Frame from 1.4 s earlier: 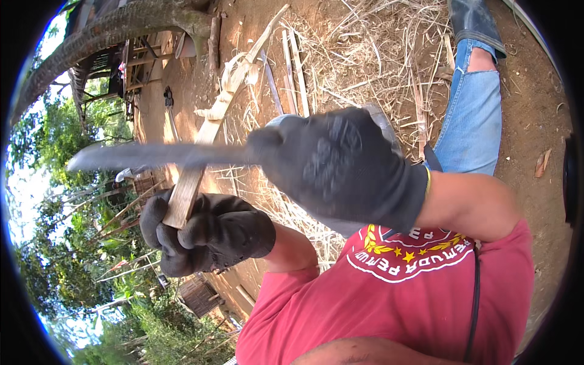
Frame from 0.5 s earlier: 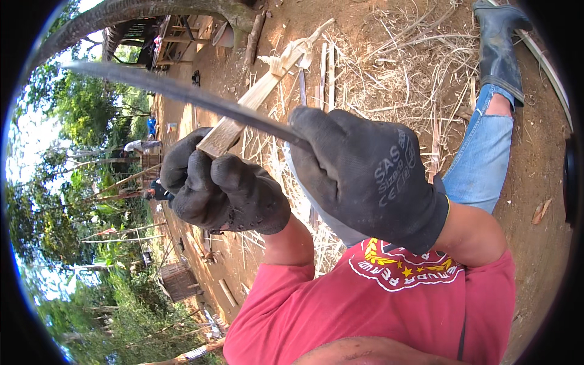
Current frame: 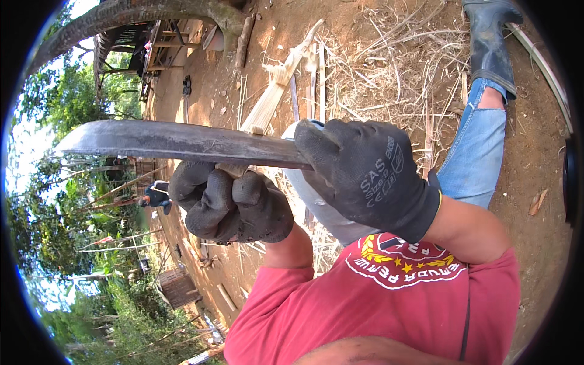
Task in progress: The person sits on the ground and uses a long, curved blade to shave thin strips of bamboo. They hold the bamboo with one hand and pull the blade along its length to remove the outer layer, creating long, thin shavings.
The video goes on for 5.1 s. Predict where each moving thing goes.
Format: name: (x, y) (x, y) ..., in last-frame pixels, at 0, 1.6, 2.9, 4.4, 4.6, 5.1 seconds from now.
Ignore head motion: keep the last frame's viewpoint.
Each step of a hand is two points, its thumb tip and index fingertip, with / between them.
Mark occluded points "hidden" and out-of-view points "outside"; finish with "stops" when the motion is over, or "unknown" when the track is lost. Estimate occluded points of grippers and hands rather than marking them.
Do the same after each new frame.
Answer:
long curved machete: (224, 146) (248, 101) (281, 67) (302, 62) (232, 108) (230, 155)
long thin bamboo strip: (276, 89) (281, 77) (271, 74) (276, 80) (250, 87) (283, 106)
left hand: (188, 204)/(189, 180) (206, 202)/(211, 196) (197, 176)/(184, 169) (129, 293)/(159, 233) (109, 262)/(142, 215) (182, 309)/(187, 263)
right hand: (307, 166)/(304, 138) (310, 138)/(318, 124) (307, 104)/(313, 91) (344, 88)/(351, 79) (290, 117)/(297, 108) (304, 164)/(304, 145)

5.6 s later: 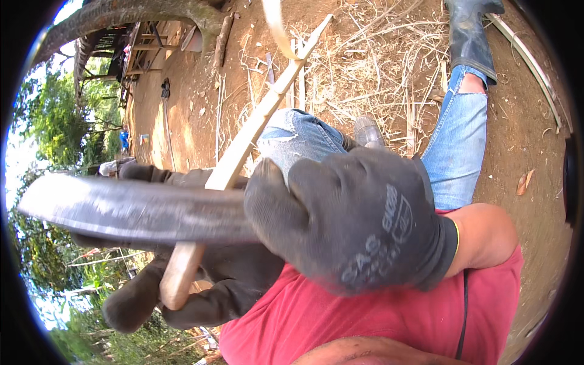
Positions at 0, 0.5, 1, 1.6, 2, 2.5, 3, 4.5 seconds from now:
long curved machete: (178, 215) (260, 105) (283, 83) (298, 66) (292, 53) (190, 146) (355, 67) (375, 75)
long thin bamboo strip: (255, 123) (249, 175) (288, 113) (283, 90) (269, 72) (257, 72) (212, 58) (196, 56)
left hand: (161, 331)/(131, 318) (195, 325)/(177, 331) (195, 343)/(184, 325) (164, 315)/(151, 324) (128, 288)/(119, 293) (115, 270)/(114, 265) (62, 189)/(66, 181) (79, 55)/(89, 38)
right hand: (294, 209)/(280, 178) (340, 132)/(347, 122) (336, 141)/(340, 128) (332, 100)/(329, 82) (334, 75)/(335, 69) (305, 82)/(300, 72) (369, 90)/(372, 86) (357, 96)/(361, 136)

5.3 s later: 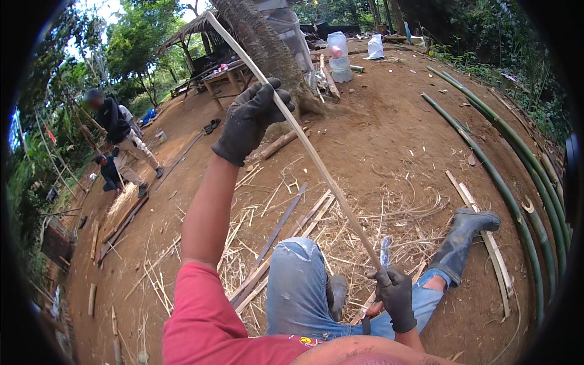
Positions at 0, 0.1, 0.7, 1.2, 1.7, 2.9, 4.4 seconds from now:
long curved machete: (384, 256) (384, 257) (380, 264) (389, 258) (386, 268) (424, 266) (347, 193)
long thin bamboo strip: (312, 151) (307, 152) (262, 156) (246, 123) (272, 177) (331, 217) (345, 202)
left hand: (265, 87)/(280, 85) (249, 80)/(266, 78) (165, 59)/(180, 55) (134, 51)/(150, 48) (218, 155)/(253, 145) (271, 244)/(287, 223) (290, 244)/(297, 231)
right hand: (378, 273)/(373, 279) (382, 276)/(379, 281) (384, 286)/(380, 294) (378, 264)/(397, 252) (381, 287)/(394, 274) (404, 293)/(407, 293) (362, 217)/(364, 214)

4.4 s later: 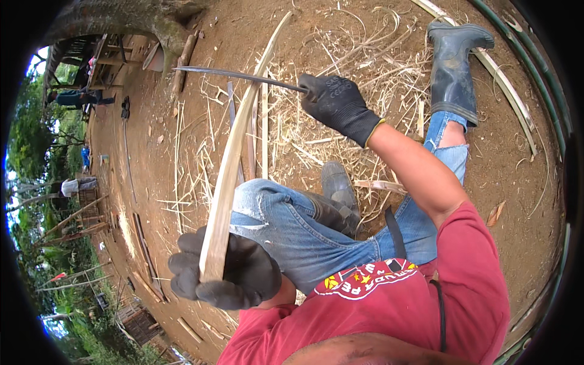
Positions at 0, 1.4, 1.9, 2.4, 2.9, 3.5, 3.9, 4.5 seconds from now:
long curved machete: (260, 79) (230, 108) (112, 310) (178, 152) (161, 157) (209, 108) (190, 135) (252, 89)
long thin bamboo strip: (239, 128) (156, 131) (193, 171) (168, 174) (168, 154) (173, 147) (172, 155) (171, 146)
left hand: (200, 296)/(197, 259) (118, 208)/(102, 194) outside/(81, 332) (95, 355)/(74, 336) (85, 347)/(65, 323) (91, 313)/(69, 311) (89, 312)/(70, 310) (90, 296)/(75, 296)
right hand: (305, 97)/(306, 90) (277, 127)/(279, 118) (217, 274)/(194, 243) (250, 172)/(251, 159) (232, 178)/(233, 162) (247, 138)/(252, 128) (244, 137)/(245, 129) (276, 107)/(275, 106)

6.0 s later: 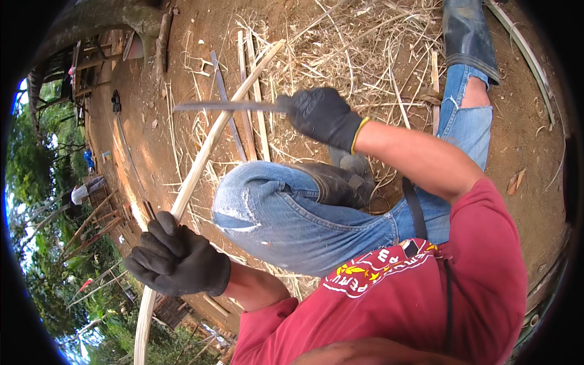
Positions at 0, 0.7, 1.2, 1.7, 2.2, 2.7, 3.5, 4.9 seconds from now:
long curved machete: (248, 106) (275, 103) (336, 53) (314, 67) (238, 220) (256, 140) (298, 59) (321, 53)
long thin bamboo strip: (190, 182) (163, 170) (130, 157) (154, 217) (247, 239) (229, 203) (196, 158) (167, 163)
left hand: (127, 255)/(162, 270) (114, 277)/(104, 235) (77, 227)/(73, 193) outside/(123, 332) outside/(277, 354) outside/(240, 344) (147, 346)/(145, 305) (96, 296)/(93, 273)
right hand: (296, 102)/(292, 96) (313, 134)/(314, 125) (344, 87)/(343, 83) (334, 102)/(333, 94) (313, 195)/(314, 184) (319, 136)/(314, 124) (317, 78)/(319, 75) (331, 67)/(342, 65)

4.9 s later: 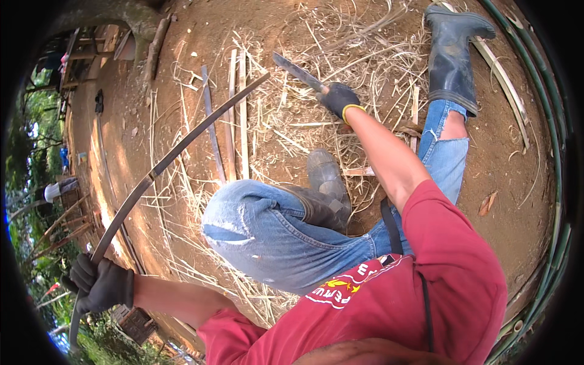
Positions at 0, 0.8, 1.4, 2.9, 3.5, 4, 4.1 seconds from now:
long curved machete: (310, 80) outside stops
long thin bamboo strip: (153, 173) (140, 225) (143, 205) hidden hidden (63, 133) (63, 154)
left hand: (73, 306)/(71, 280) (62, 324)/(71, 328) (47, 268)/(54, 274) unknown
right hand: (318, 95)/(328, 94) (223, 162)/(223, 147) (323, 137)/(318, 96) (288, 135)/(282, 88) (308, 146)/(309, 89) (326, 136)/(336, 106) (328, 139)/(336, 113)

